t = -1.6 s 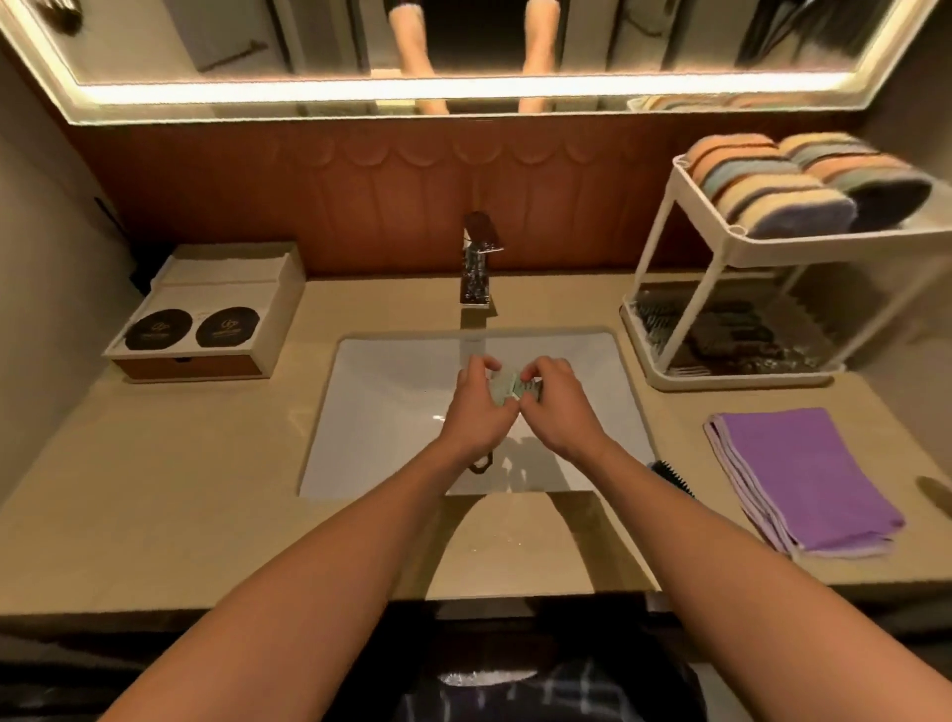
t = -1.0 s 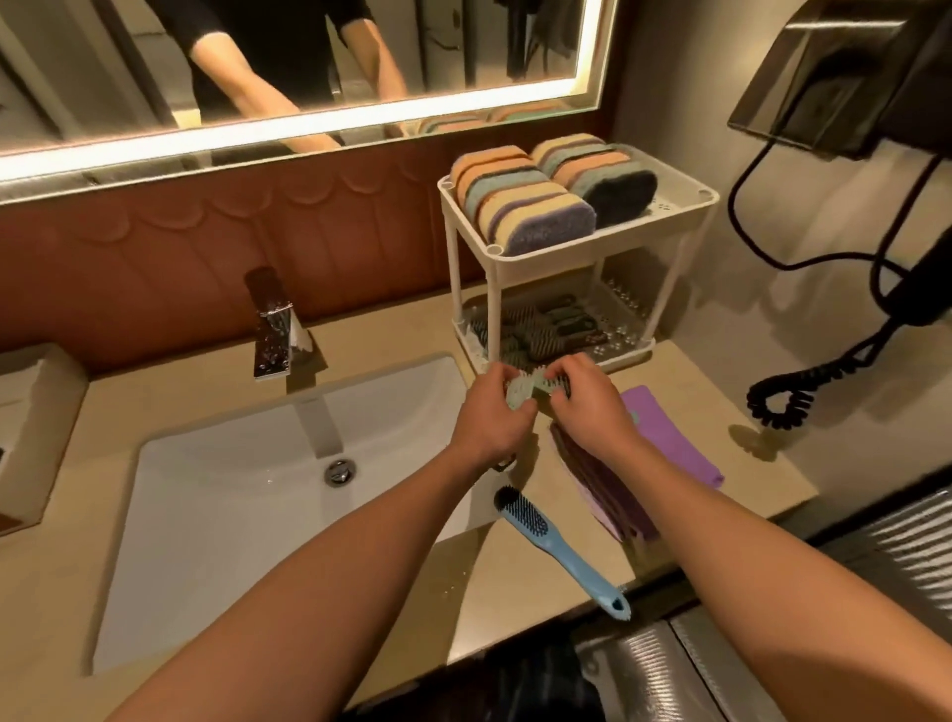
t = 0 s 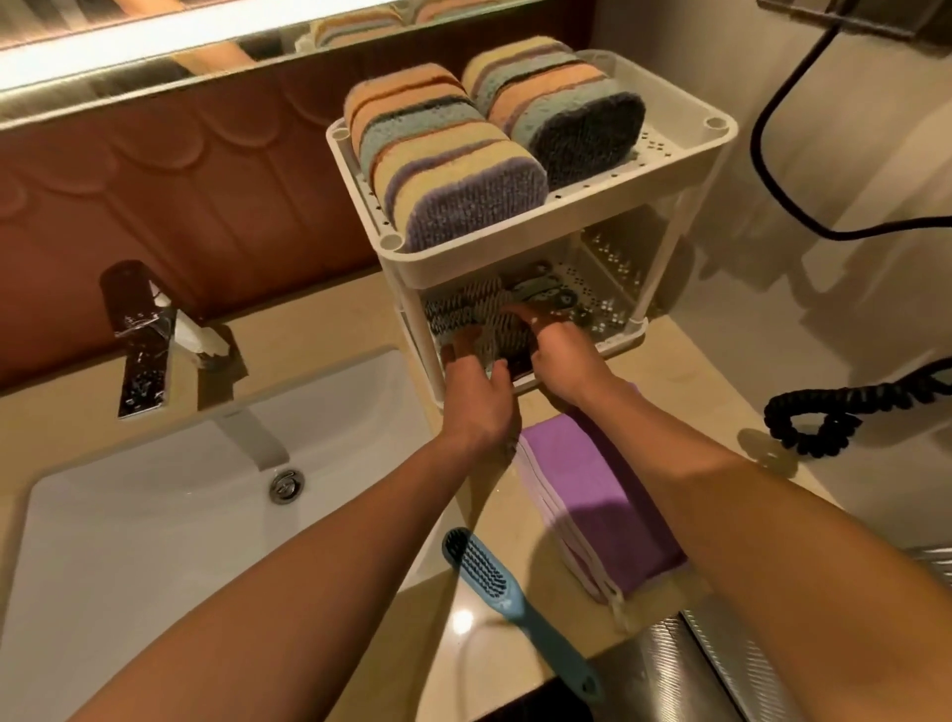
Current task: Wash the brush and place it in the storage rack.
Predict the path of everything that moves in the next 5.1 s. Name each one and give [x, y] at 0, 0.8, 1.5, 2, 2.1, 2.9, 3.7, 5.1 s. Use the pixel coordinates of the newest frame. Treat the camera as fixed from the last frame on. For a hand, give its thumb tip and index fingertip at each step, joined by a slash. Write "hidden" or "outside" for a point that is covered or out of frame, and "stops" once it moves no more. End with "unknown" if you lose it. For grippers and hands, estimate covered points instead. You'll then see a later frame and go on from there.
small pale green scrub brush: [509, 348] [512, 351] [513, 353] [500, 360] [502, 363] [498, 388] stops
blue long-handled brush with black bristles: [516, 609] [516, 609] [516, 609] [516, 609] [516, 609] [516, 609] [482, 569] [573, 285]
left hand: [498, 354]/[495, 349] [514, 359]/[503, 343] [529, 393]/[516, 362] [532, 431]/[515, 376] [529, 436]/[512, 374] [492, 535]/[474, 509] [422, 478]/[439, 480] [565, 317]/[560, 284]
right hand: [541, 343]/[512, 305] [537, 343]/[534, 344] [543, 344]/[512, 321] [537, 369]/[525, 348] [542, 375]/[526, 351] [511, 540]/[495, 511] [474, 581]/[472, 520] [588, 319]/[587, 313]

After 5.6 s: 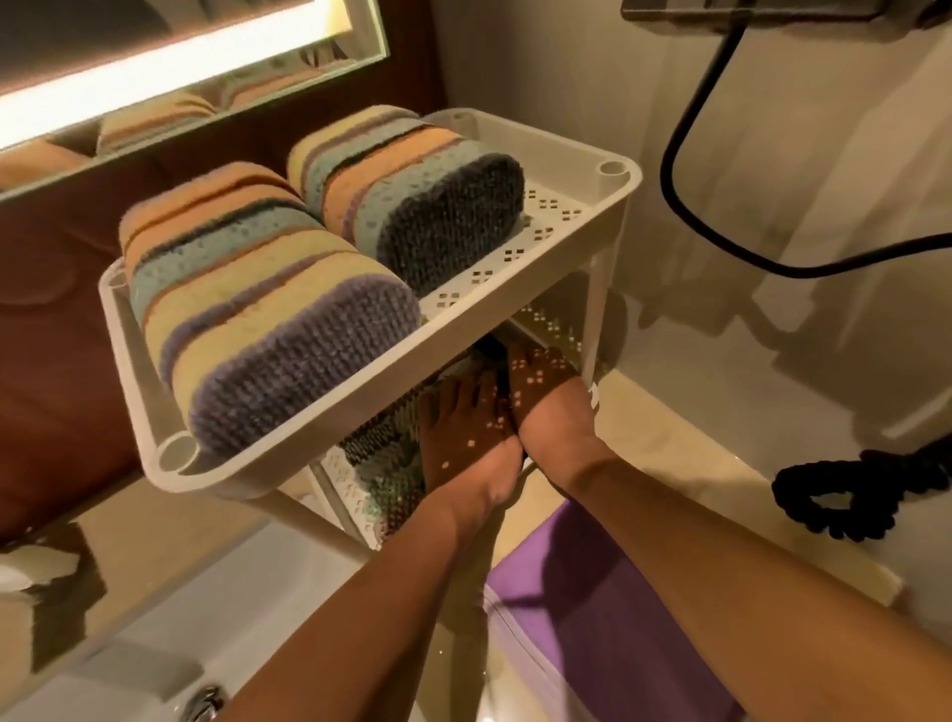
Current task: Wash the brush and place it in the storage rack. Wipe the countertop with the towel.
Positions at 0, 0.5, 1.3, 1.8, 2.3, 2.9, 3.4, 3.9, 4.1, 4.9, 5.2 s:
purple towel: [610, 625] [610, 625] [610, 625] [610, 625] [610, 625] [610, 625] [635, 658] outside outside hidden hidden
left hand: [511, 410]/[501, 387] [523, 430]/[509, 397] outside/[381, 643] outside outside outside/[447, 712] outside/[498, 695] outside outside unknown

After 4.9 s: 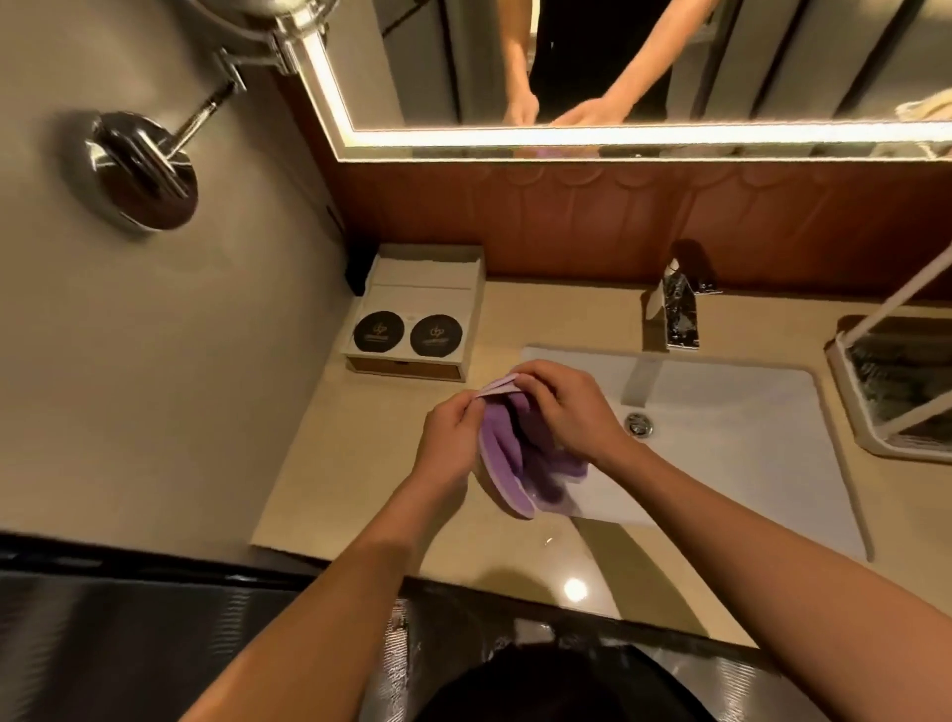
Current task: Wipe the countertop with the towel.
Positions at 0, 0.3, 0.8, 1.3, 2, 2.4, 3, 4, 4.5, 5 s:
purple towel: [524, 450] [465, 425] [388, 421] [386, 432] [396, 427] [384, 419] [370, 483] [362, 513] [406, 476] [447, 431]
left hand: [477, 399]/[499, 397] [408, 365]/[427, 357] [275, 380]/[297, 381] [312, 384]/[313, 351] [377, 428]/[374, 392] [354, 409]/[356, 386] [332, 481]/[335, 451] [337, 518]/[332, 486] [390, 473]/[378, 442] [437, 423]/[432, 395]
right hand: [525, 377]/[508, 380] [470, 344]/[457, 352] [410, 350]/[398, 355] [442, 381]/[454, 384] [361, 440]/[380, 402] [345, 434]/[365, 398] [327, 512]/[346, 463] [338, 556]/[348, 504] [399, 507]/[397, 459] [440, 458]/[441, 413]

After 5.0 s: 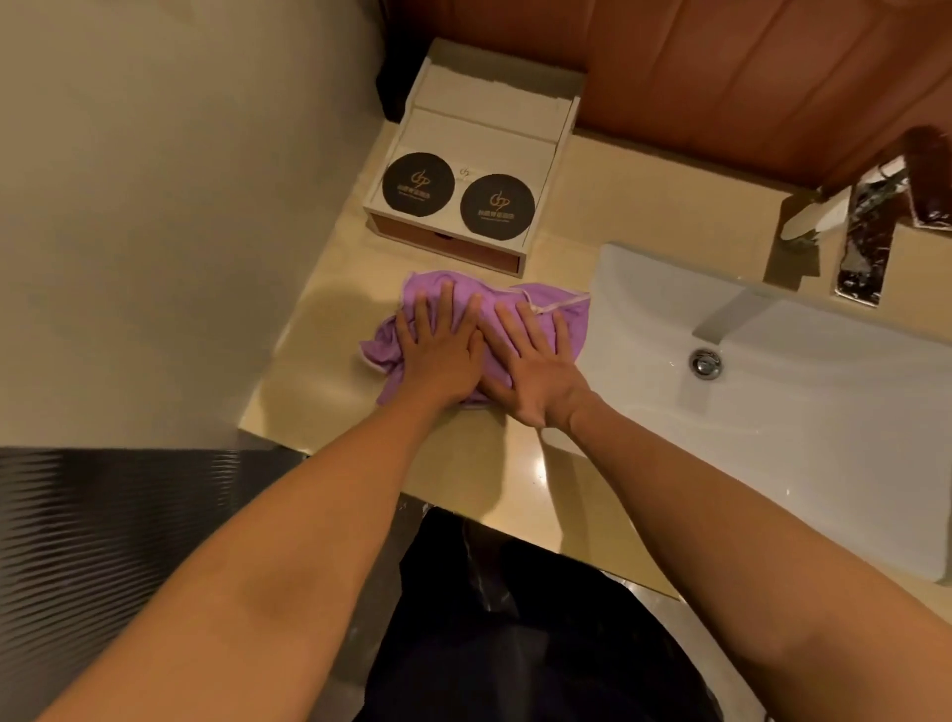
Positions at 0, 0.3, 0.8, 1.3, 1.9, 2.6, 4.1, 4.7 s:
purple towel: [480, 330] [487, 339] [480, 383] [492, 421] [582, 484] [748, 547] outside outside
left hand: [479, 327]/[476, 288] [483, 336]/[486, 294] [482, 391]/[492, 347] [495, 431]/[515, 393] [582, 512]/[603, 459] [762, 579]/[791, 535] outside outside
right hand: [479, 376]/[486, 316] [481, 379]/[495, 328] [469, 432]/[498, 382] [474, 473]/[519, 426] [563, 531]/[607, 491] [715, 594]/[764, 548] outside outside

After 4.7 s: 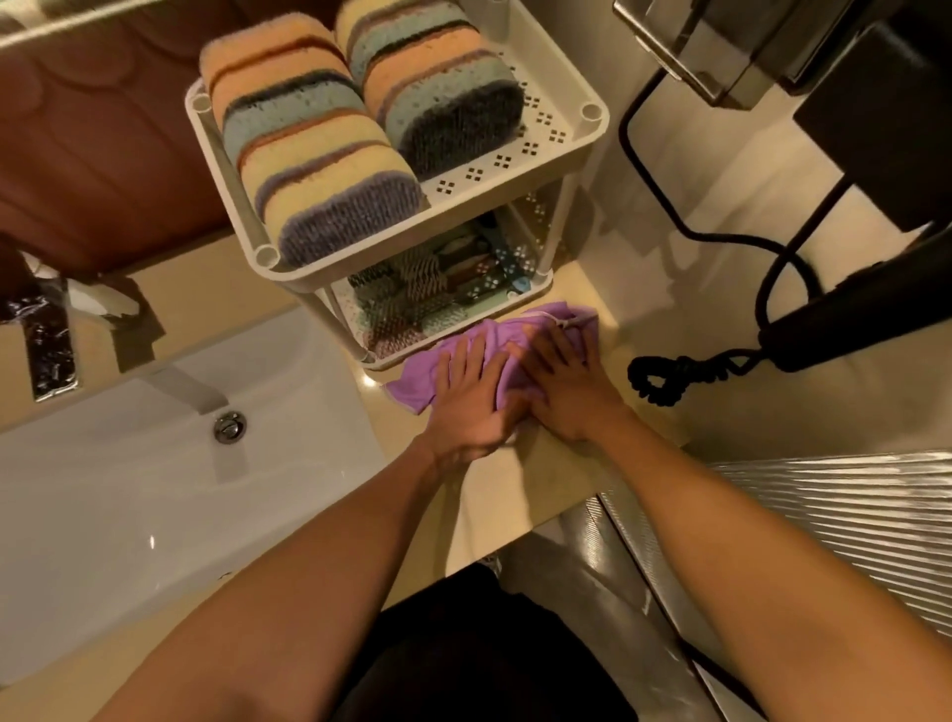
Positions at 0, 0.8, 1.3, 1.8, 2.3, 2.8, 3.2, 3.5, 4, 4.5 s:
purple towel: [497, 357] [535, 335] [564, 378] [578, 416] [619, 447] [601, 421] [600, 413] [596, 409] [560, 359] [542, 352]
left hand: [525, 393]/[509, 342] [546, 355]/[544, 320] [582, 416]/[599, 368] [573, 477]/[603, 414] [613, 389]/[607, 366] [583, 441]/[594, 378] [586, 441]/[588, 385] [592, 427]/[591, 368] [549, 380]/[541, 339] [528, 395]/[521, 352]
right hand: [521, 389]/[519, 338] [548, 368]/[554, 317] [582, 414]/[605, 378] [566, 460]/[598, 434] [676, 427]/[645, 442] [586, 462]/[619, 418] [611, 442]/[633, 415] [586, 444]/[630, 403] [553, 381]/[591, 330] [543, 386]/[564, 321]

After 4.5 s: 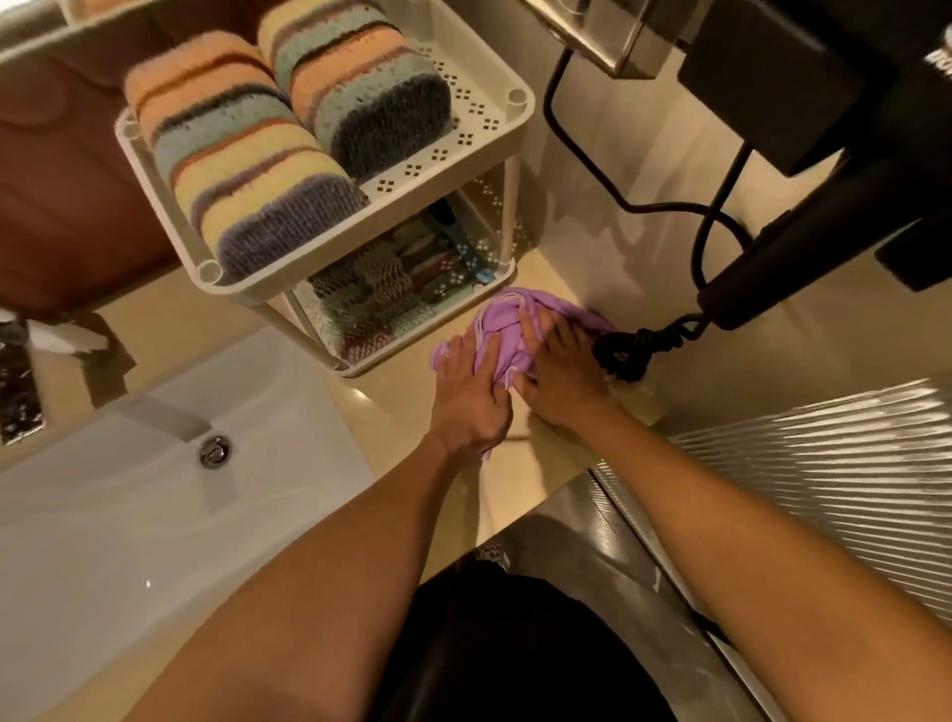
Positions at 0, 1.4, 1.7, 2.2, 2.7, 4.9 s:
purple towel: [512, 339] [276, 452] [193, 386] [207, 310] [209, 268] [49, 416]
left hand: [502, 383]/[492, 342] [246, 488]/[244, 457] [160, 404]/[158, 373] [193, 343]/[221, 354] [194, 287]/[190, 272] [43, 442]/[67, 432]
right hand: [516, 373]/[530, 306] [310, 461]/[268, 425] [235, 401]/[193, 356] [239, 358]/[244, 352] [234, 321]/[231, 272] unknown

